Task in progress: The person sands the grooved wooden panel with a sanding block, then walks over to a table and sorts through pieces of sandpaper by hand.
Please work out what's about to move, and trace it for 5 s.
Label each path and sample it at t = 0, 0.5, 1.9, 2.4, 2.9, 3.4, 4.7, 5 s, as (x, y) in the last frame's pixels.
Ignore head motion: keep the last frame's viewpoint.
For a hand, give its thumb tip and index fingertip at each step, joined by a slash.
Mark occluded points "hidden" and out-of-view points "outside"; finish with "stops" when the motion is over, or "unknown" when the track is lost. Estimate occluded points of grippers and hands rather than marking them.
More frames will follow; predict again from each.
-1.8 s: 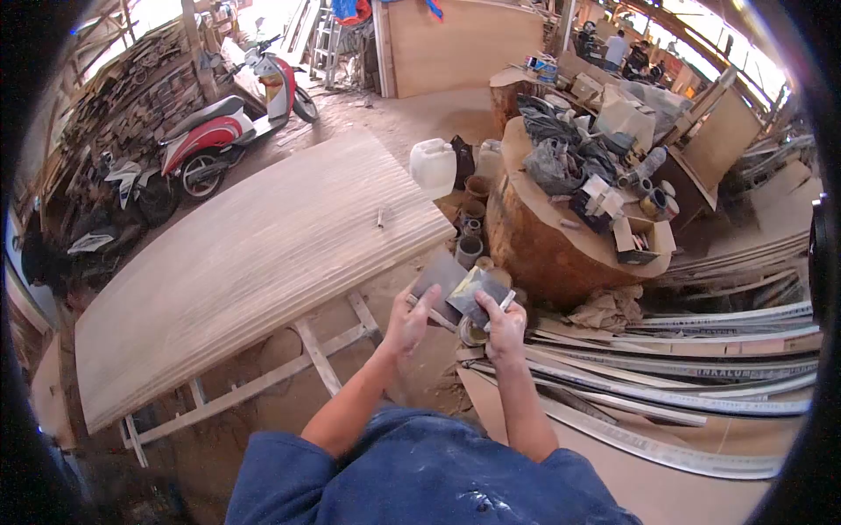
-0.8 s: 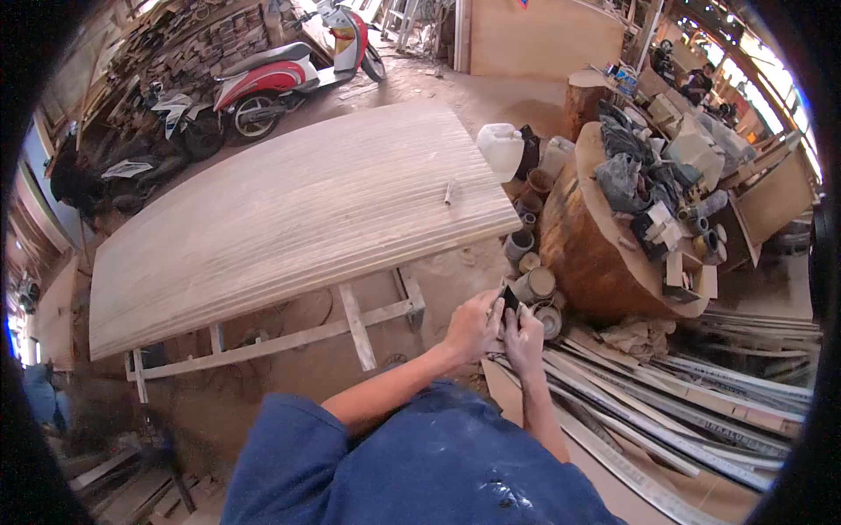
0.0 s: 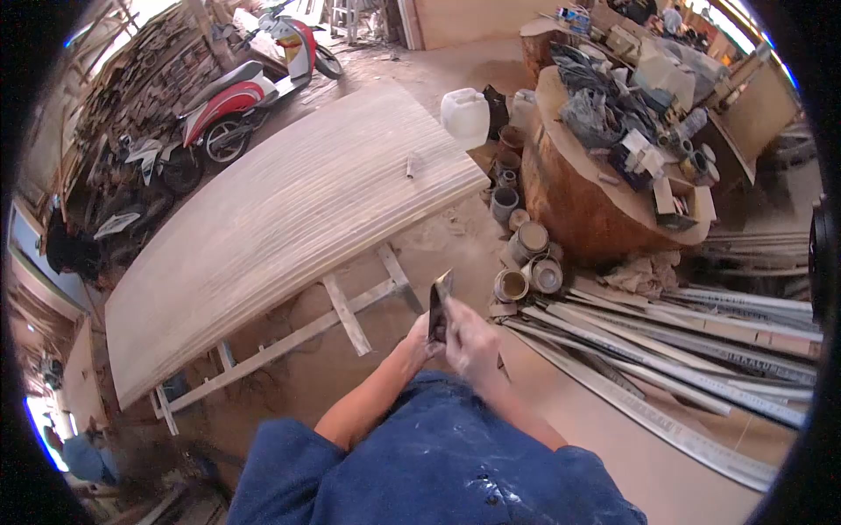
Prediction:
large metal scraper blade: (444, 287) (463, 322) (434, 287) (446, 310) (432, 281) (477, 283) (432, 194) (421, 198)
small dark metal scraper blade: (436, 315) (514, 283) (497, 297) (486, 282) (480, 283) (479, 314) (428, 200) (418, 203)
left hand: (443, 302)/(444, 311) (454, 302)/(448, 306) (415, 266)/(425, 263) (441, 279)/(445, 276) (423, 263)/(432, 257) (464, 269)/(474, 272) (406, 178)/(426, 181) (396, 183)/(414, 186)
right hand: (452, 324)/(452, 300) (515, 297)/(519, 285) (511, 294)/(506, 293) (499, 280)/(502, 279) (485, 290)/(484, 285) (496, 322)/(498, 320) (564, 124)/(583, 113) (566, 124)/(584, 108)

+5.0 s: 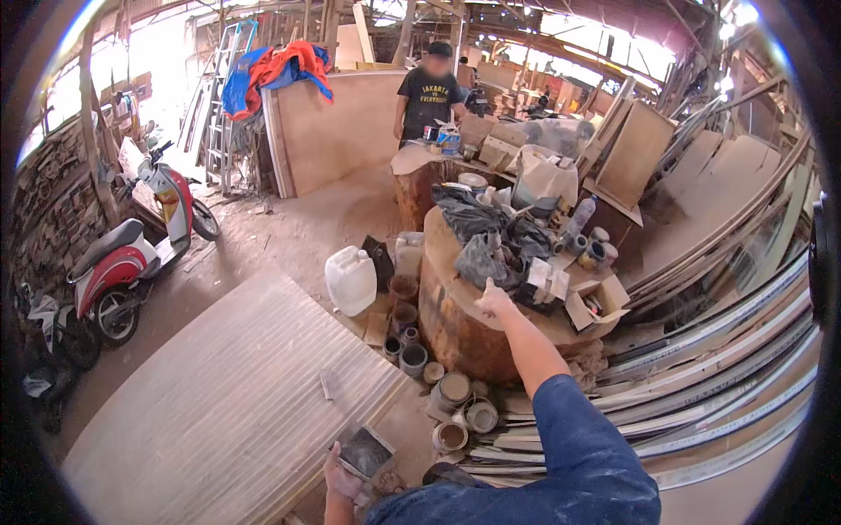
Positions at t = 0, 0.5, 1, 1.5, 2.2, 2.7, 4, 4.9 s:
large metal scraper blade: (367, 449) (382, 433) (432, 394) (469, 360) (429, 364) (426, 370) (445, 392) (453, 374)
small dark metal scraper blade: (365, 455) (382, 438) (435, 388) (485, 353) (458, 345) (432, 376) (451, 396) (459, 378)
folded pinkish sandpaper piece: hidden hidden hidden hidden hidden hidden (493, 320) (450, 327)
left hand: (336, 442)/(352, 435) (350, 430)/(372, 417) (414, 382)/(428, 374) (446, 350)/(456, 348) (428, 356)/(432, 356) (420, 371)/(423, 368) (441, 388)/(440, 389) (451, 369)/(452, 371)
right hand: (479, 301)/(493, 275) (396, 399)/(390, 389) (439, 389)/(434, 366) (492, 347)/(490, 344) (458, 337)/(457, 332) (490, 269)/(502, 259) (507, 297)/(514, 304) (479, 287)/(474, 293)

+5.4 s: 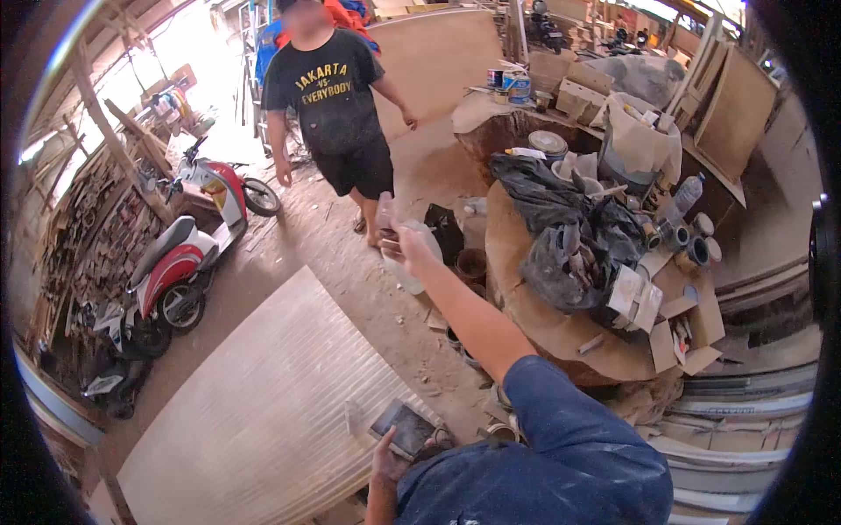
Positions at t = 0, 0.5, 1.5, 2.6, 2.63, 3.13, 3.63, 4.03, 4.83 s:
large metal scraper blade: (402, 428) (364, 408) (462, 468) (470, 477) (472, 476) (466, 480) (472, 482) (466, 475) (514, 458)
small dark metal scraper blade: (409, 432) (369, 411) (466, 471) (472, 481) (475, 479) (470, 487) (481, 478) (487, 463) (540, 456)
folded pinkish sandpaper piece: (386, 217) (333, 219) hidden (432, 151) stops
rolled reddish-brown sandpaper piece: hidden hidden (486, 448) (554, 374) (568, 365) (570, 331) stops
left hand: (392, 430)/(404, 421) (350, 409)/(358, 399) (459, 458)/(466, 460) (477, 470)/(473, 467) (478, 470)/(474, 466) (475, 492)/(471, 477) (489, 501)/(491, 497) (450, 479)/(468, 466) (509, 455)/(523, 452)
right hand: (394, 219)/(386, 225) (320, 210)/(317, 224) (490, 451)/(490, 452) (552, 381)/(561, 375) (562, 370)/(572, 364) (510, 435)/(507, 435) (477, 476)/(488, 452) (495, 459)/(495, 447) (541, 459)/(549, 441)

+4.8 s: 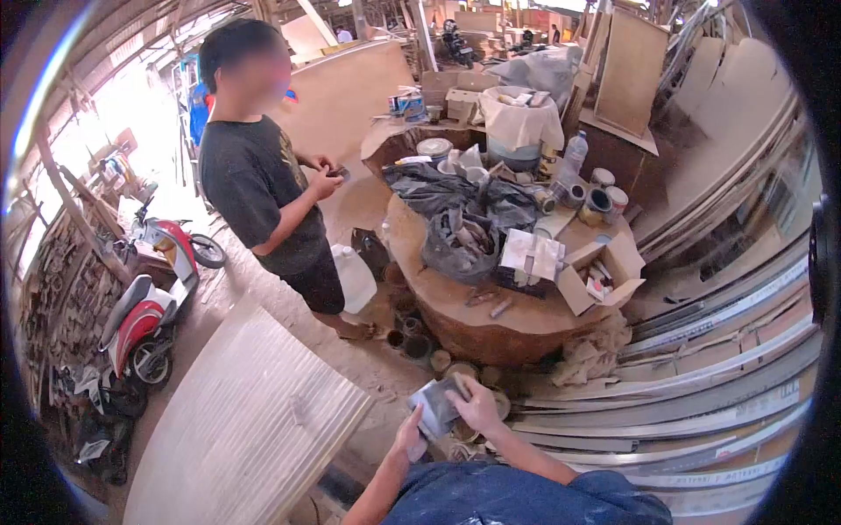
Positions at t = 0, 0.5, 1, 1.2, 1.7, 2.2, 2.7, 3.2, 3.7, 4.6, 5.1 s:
large metal scraper blade: (431, 409) (460, 352) (540, 319) (538, 322) (524, 295) (524, 295) (524, 295) (524, 295) (524, 295) (537, 308) (538, 316)
small dark metal scraper blade: (447, 398) (465, 360) (540, 320) (538, 323) (524, 295) (524, 295) (524, 295) (524, 295) (524, 295) (536, 309) (538, 316)
left hand: (420, 403)/(438, 402) (455, 348)/(459, 348) (449, 235)/(450, 226) (440, 239)/(442, 231) (440, 245)/(436, 241) (430, 219)/(427, 223) (428, 231)/(433, 218) (431, 225)/(437, 219) (413, 96)/(404, 83) (424, 131)/(460, 121) (351, 118)/(394, 87)
right hand: (445, 398)/(451, 382) (477, 345)/(479, 338) (544, 319)/(551, 317) (544, 327)/(552, 327) (459, 212)/(470, 206) (460, 229)/(470, 215) (463, 210)/(467, 212) (438, 250)/(447, 227) (445, 230)/(456, 216) (533, 310)/(556, 310) (531, 326)/(535, 326)

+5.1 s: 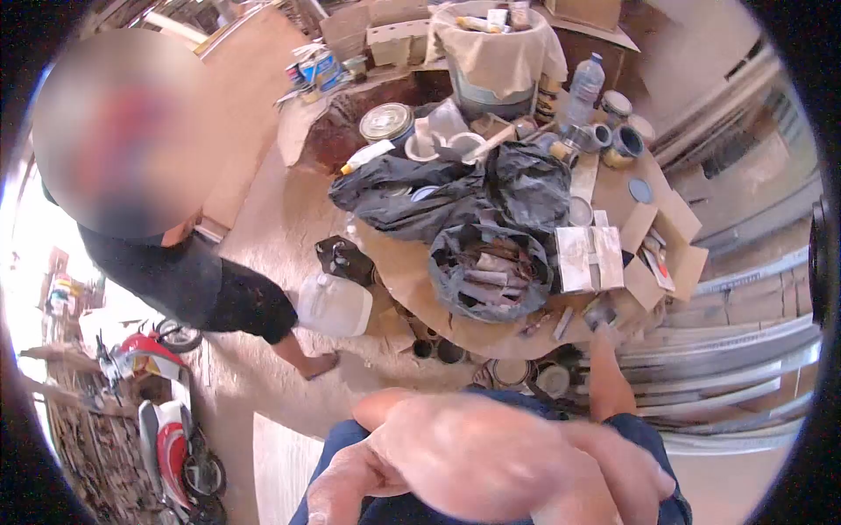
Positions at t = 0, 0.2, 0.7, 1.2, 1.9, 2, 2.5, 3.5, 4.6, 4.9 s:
large metal scraper blade: (599, 312) (598, 313) (596, 312) (593, 310) (595, 311) (594, 310) (592, 308) (601, 311) (587, 347) (589, 357)
small dark metal scraper blade: (601, 315) (600, 316) (598, 314) (596, 313) (597, 313) (595, 312) (593, 309) (601, 314) (589, 351) (591, 360)
left hand: outside/(573, 487) outside outside/(552, 523) (521, 334)/(538, 310) (465, 355)/(470, 348) (465, 353)/(469, 347) (459, 352)/(464, 342) (485, 360)/(488, 360) unknown
right hand: (598, 332)/(601, 327) (601, 336)/(602, 332) (603, 325)/(604, 327) (594, 322)/(598, 322) (581, 325)/(591, 311) (580, 326)/(591, 312) (586, 322)/(594, 313) (608, 317)/(608, 314) (596, 352)/(597, 342) (600, 368)/(598, 362)

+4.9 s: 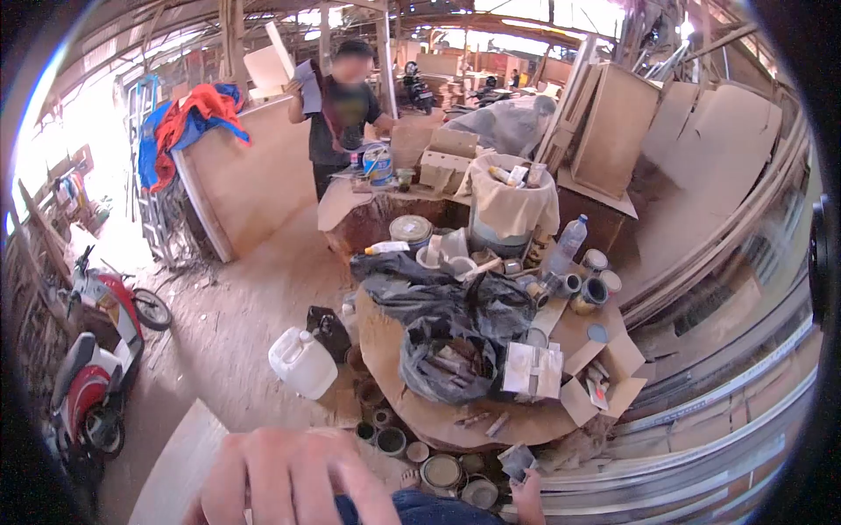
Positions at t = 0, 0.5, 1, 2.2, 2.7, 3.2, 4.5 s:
large metal scraper blade: (518, 462) (513, 500) (501, 521) outside outside outside outside
small dark metal scraper blade: (519, 465) (515, 502) (503, 523) outside outside hidden outside
right hand: (526, 470)/(526, 468) (519, 513)/(523, 503) outside/(511, 518) outside outside outside outside

